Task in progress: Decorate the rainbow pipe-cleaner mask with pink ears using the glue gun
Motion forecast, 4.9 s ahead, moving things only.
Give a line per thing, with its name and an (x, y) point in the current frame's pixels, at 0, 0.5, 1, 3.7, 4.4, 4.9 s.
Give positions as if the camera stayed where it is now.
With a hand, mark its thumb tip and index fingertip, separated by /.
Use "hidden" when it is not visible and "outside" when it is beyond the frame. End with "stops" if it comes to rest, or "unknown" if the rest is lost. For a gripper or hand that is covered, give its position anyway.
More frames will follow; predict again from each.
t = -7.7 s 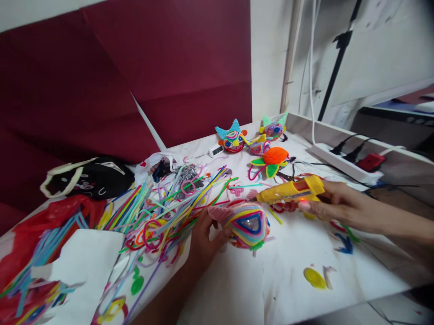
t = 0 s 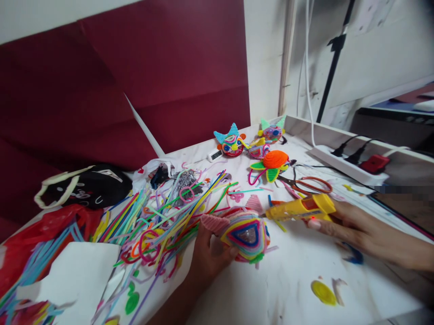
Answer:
yellow hot glue gun: (307, 209) (307, 208) (307, 207) (305, 258) stops
pink pipe-cleaner ear: (254, 203) (254, 203) (254, 203) (254, 203) (261, 198) (257, 209)
right hand: (308, 222)/(308, 223) (310, 225)/(312, 227) (306, 226)/(311, 225) (271, 206)/(262, 202) (263, 199)/(268, 194) (259, 211)/(260, 208)

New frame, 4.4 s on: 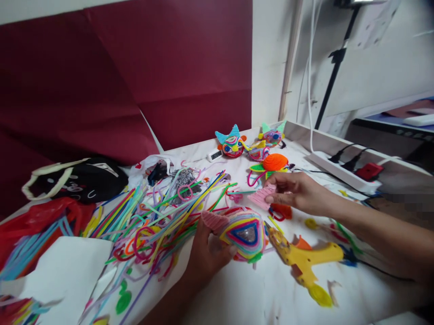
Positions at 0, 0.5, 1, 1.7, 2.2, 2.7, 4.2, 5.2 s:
pink pipe-cleaner ear: (262, 198) (258, 208) (258, 210) (258, 209) (257, 207) (259, 209) (262, 209) (258, 205)
right hand: (264, 199)/(268, 194) (260, 211)/(260, 208) (259, 209)/(256, 214) (258, 209)/(256, 212) (259, 213)/(248, 202) (267, 213)/(256, 196) (289, 201)/(277, 192) (284, 207)/(267, 193)

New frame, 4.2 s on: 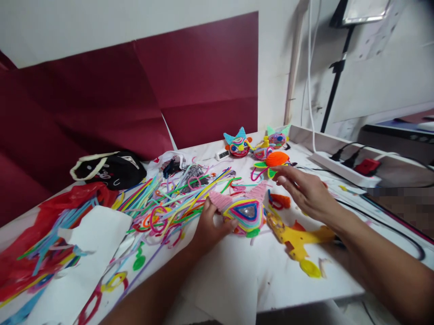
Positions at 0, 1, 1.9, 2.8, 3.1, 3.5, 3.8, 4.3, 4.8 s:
left hand: (237, 221)/(229, 205) (233, 220)/(228, 203) (234, 219)/(229, 202) (233, 220)/(228, 203) (234, 220)/(228, 202) (235, 220)/(228, 202) (234, 221)/(228, 202) (233, 222)/(227, 200) (234, 222)/(224, 198)
right hand: (280, 179)/(271, 174) (275, 183)/(263, 177) (274, 187)/(264, 185) (278, 193)/(263, 189) stops

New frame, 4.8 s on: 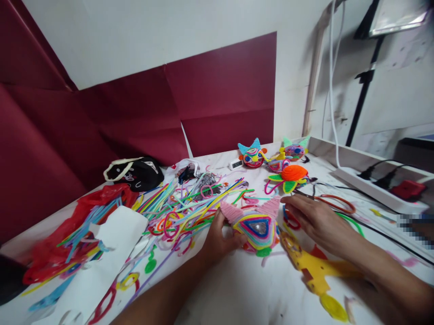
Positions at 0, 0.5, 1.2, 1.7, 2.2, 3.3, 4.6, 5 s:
left hand: (246, 237)/(236, 210) (247, 239)/(237, 210) (247, 241)/(237, 211) (240, 232)/(237, 210) (235, 224)/(235, 211) stops
right hand: (294, 210)/(279, 205) (289, 208)/(279, 209) (287, 213)/(281, 219) (285, 217)/(279, 215) (282, 216)/(278, 207) (274, 212)/(276, 216) (271, 216)/(275, 222) (273, 216)/(275, 218)

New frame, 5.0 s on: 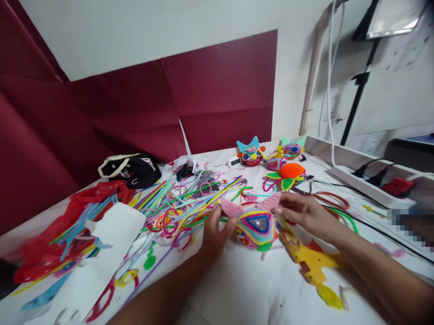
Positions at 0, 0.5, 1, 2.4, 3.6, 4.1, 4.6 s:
left hand: (233, 218)/(232, 211) (236, 217)/(229, 202) (236, 217)/(225, 200) (209, 203)/(206, 195) (265, 283)/(268, 283) (264, 278)/(266, 280) (267, 280)/(267, 280)
right hand: (274, 211)/(275, 213) (277, 211)/(273, 198) (284, 201)/(284, 190) (272, 242)/(258, 235) (273, 242)/(258, 232) stops

